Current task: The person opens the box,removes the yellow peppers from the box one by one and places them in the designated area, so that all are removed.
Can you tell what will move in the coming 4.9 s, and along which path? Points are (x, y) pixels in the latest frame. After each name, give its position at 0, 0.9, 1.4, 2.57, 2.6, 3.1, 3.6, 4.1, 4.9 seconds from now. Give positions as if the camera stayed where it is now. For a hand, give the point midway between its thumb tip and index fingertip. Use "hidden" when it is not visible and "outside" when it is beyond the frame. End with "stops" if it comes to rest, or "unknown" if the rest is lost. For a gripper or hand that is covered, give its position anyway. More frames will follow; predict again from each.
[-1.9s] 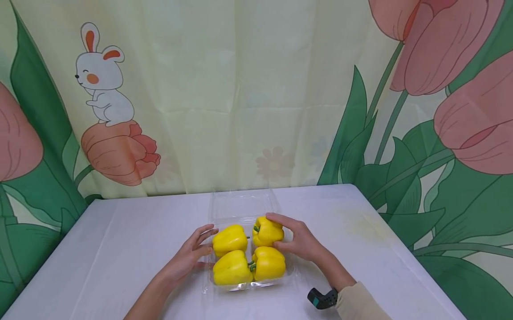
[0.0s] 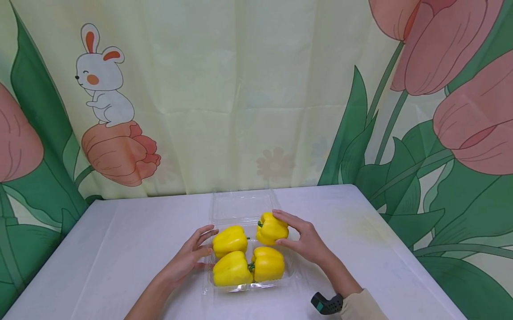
yellow bell pepper: (273, 228) (277, 227) (280, 224) (290, 220) (290, 220) (293, 219) (295, 220) (297, 220) (301, 220)
right hand: (276, 228) (282, 226) (285, 224) (294, 220) (294, 220) (297, 219) (299, 219) (302, 219) (305, 220)

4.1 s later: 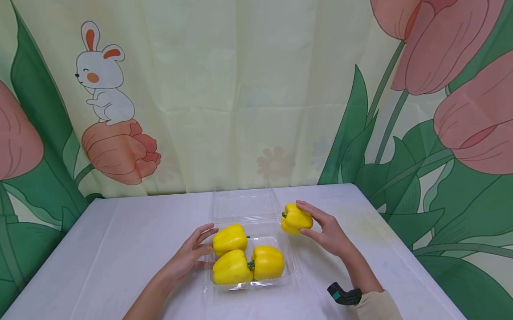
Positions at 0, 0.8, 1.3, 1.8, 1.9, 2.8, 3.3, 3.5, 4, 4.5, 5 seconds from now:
yellow bell pepper: (297, 219) (301, 219) (304, 221) (304, 223) (304, 224) (302, 228) (301, 230) (302, 231) (303, 235) stops

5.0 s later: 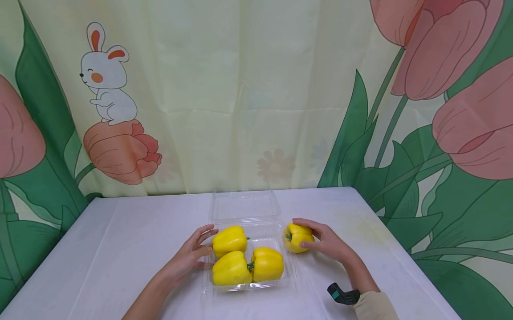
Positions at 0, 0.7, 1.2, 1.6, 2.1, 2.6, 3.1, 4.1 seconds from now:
right hand: (298, 233) (298, 230) (299, 227) (299, 227) (296, 232) (293, 235) (286, 241) (279, 248)

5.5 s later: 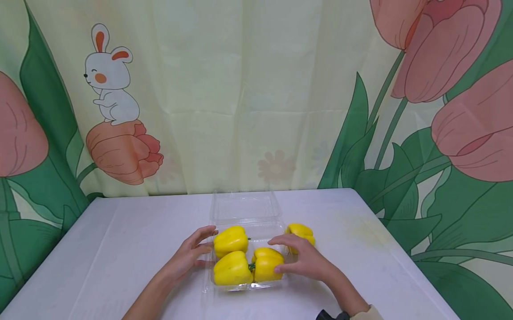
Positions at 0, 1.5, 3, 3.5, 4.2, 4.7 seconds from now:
yellow bell pepper: (269, 265) (270, 264) (275, 256) (275, 254) stops

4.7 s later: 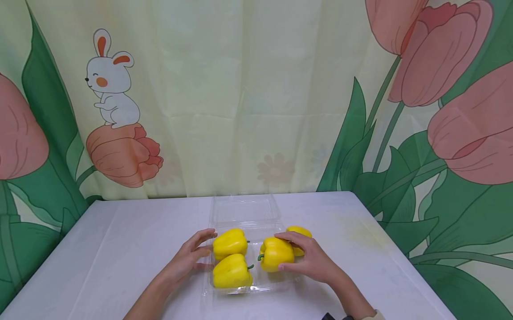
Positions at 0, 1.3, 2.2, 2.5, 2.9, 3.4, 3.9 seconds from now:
yellow bell pepper: (277, 254) (282, 252) (285, 250) (287, 250) (289, 250) (292, 250) (294, 251)
right hand: (277, 251) (284, 249) (287, 248) (289, 247) (291, 247) (294, 248) (297, 248)

